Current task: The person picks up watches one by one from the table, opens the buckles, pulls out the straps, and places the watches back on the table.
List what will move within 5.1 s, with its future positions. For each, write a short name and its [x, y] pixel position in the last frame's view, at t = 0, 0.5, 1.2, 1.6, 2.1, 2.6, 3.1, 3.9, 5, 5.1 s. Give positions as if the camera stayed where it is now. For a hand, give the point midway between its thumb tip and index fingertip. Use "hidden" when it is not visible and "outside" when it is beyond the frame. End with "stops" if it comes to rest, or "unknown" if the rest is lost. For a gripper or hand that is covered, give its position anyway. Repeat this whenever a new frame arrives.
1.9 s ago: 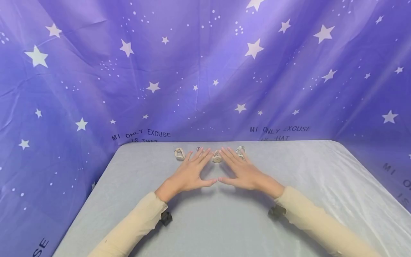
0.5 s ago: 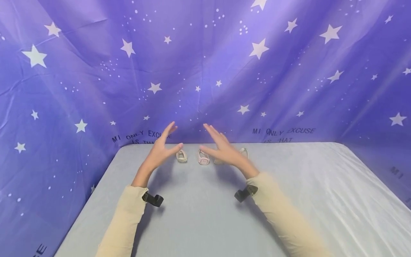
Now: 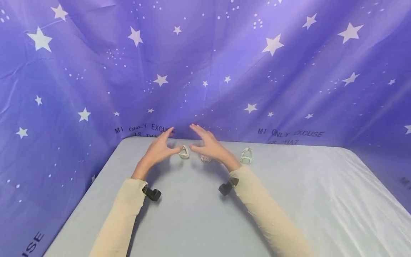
cream strap wristwatch: [184, 152] [184, 152] [183, 151] [184, 151] [186, 150] [186, 151] [185, 153] [183, 153] [208, 140] [213, 140]
left hand: [179, 137] [181, 148] [183, 152] [183, 152] [187, 154] [183, 154] [182, 155] [181, 154] [203, 142] [207, 142]
right hand: [193, 136] [187, 147] [187, 150] [188, 152] [190, 152] [190, 153] [191, 156] [188, 155] [213, 144] [217, 144]

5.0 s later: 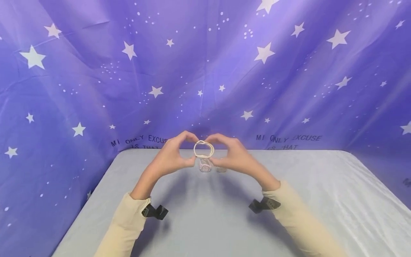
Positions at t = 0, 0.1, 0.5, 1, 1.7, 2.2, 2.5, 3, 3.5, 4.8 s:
cream strap wristwatch: [204, 149] [208, 149] [218, 149] [220, 151] [218, 151] [218, 151] [219, 151] [219, 154] [220, 158] [221, 161]
left hand: [199, 150] [203, 151] [213, 152] [215, 154] [214, 150] [216, 147] [218, 149] [218, 155] stops
right hand: [209, 152] [213, 152] [224, 154] [226, 155] [225, 154] [224, 149] [225, 151] [225, 153] [224, 155] [220, 158]

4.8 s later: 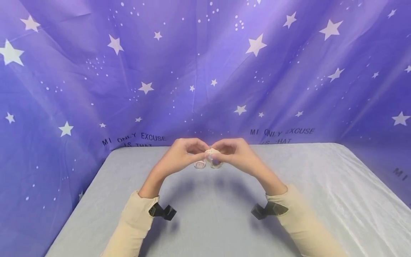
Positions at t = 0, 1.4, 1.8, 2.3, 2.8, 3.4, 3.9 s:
left hand: [212, 154] [213, 151] [211, 154] [212, 153] [213, 152] [210, 148] [207, 144]

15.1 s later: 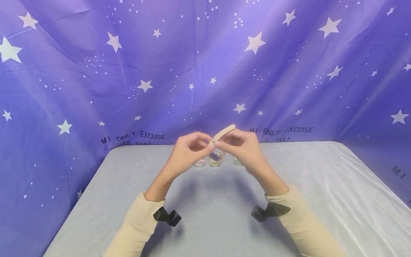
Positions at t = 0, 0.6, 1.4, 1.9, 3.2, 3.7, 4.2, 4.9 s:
left hand: [216, 146] [215, 146] [214, 146] [212, 146] [208, 143] [205, 141] [203, 139] [201, 137]

